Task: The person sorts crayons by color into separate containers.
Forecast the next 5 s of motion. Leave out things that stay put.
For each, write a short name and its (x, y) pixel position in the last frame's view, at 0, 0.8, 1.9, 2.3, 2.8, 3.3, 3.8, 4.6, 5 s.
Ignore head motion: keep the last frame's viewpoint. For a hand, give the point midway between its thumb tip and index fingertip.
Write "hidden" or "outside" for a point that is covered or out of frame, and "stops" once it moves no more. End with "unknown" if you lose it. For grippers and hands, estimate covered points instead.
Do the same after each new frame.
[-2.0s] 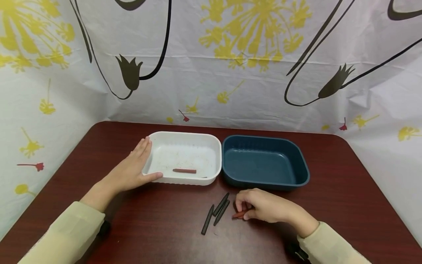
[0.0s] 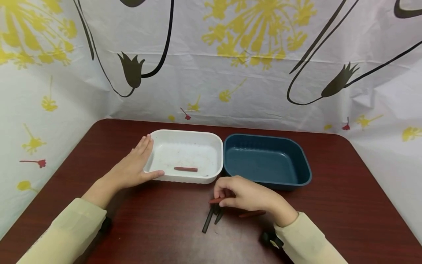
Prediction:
red crayon: (218, 201) (207, 188) (198, 167) (196, 161) (194, 157) (191, 154) (194, 168) stops
right hand: (222, 203) (213, 190) (205, 170) (202, 165) (199, 160) (196, 156) (198, 154) (201, 153) (205, 154)

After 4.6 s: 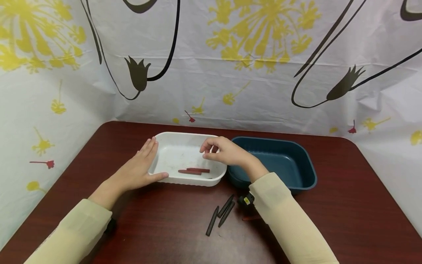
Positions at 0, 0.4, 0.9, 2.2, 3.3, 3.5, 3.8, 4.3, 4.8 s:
right hand: (205, 155) (208, 156) (214, 157) (234, 170) (255, 186) (257, 190) (260, 195) (265, 206) (262, 214)

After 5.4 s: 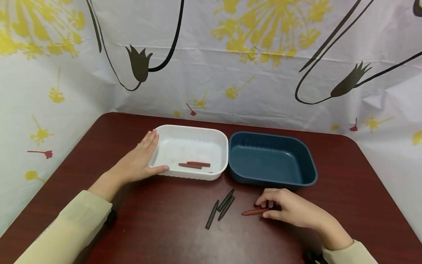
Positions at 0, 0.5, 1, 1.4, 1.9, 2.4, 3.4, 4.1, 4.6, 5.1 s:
red crayon: (255, 212) (255, 212) (256, 215) (253, 214) (244, 210) (236, 206) (216, 197) (207, 182) (206, 168) (203, 156)
right hand: (263, 213) (263, 214) (265, 214) (262, 214) (253, 211) (245, 208) (226, 199) (217, 183) (217, 170) (213, 159)

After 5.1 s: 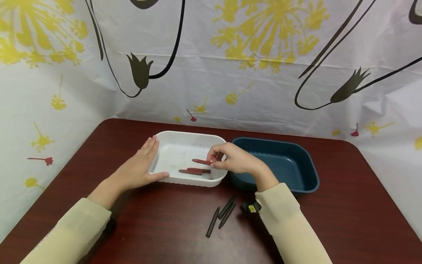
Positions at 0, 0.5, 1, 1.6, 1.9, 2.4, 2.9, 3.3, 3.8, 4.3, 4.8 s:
right hand: (213, 165) (209, 159) (208, 157) (214, 161) (218, 165) (228, 168) (241, 173) (250, 177) (259, 183) (272, 187) (291, 187)

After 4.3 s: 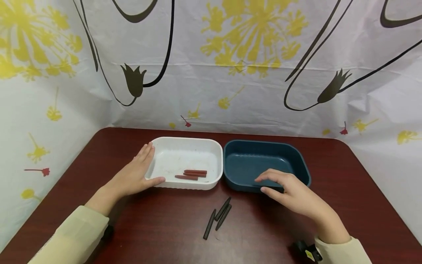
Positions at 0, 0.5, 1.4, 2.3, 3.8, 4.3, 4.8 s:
right hand: (263, 185) (281, 184) (299, 178) (300, 173) stops

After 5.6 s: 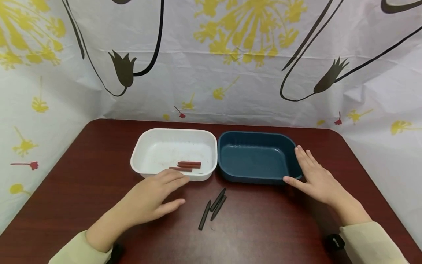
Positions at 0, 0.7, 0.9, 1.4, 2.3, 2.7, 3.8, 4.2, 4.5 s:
black crayon: (204, 215) (204, 215) (204, 215) (204, 215) (206, 211) (201, 212) (213, 208) (220, 202) (229, 191)
left hand: (191, 190) (202, 203) (204, 208) (209, 214) (206, 216) (202, 215) (213, 212) (221, 205) (231, 194)

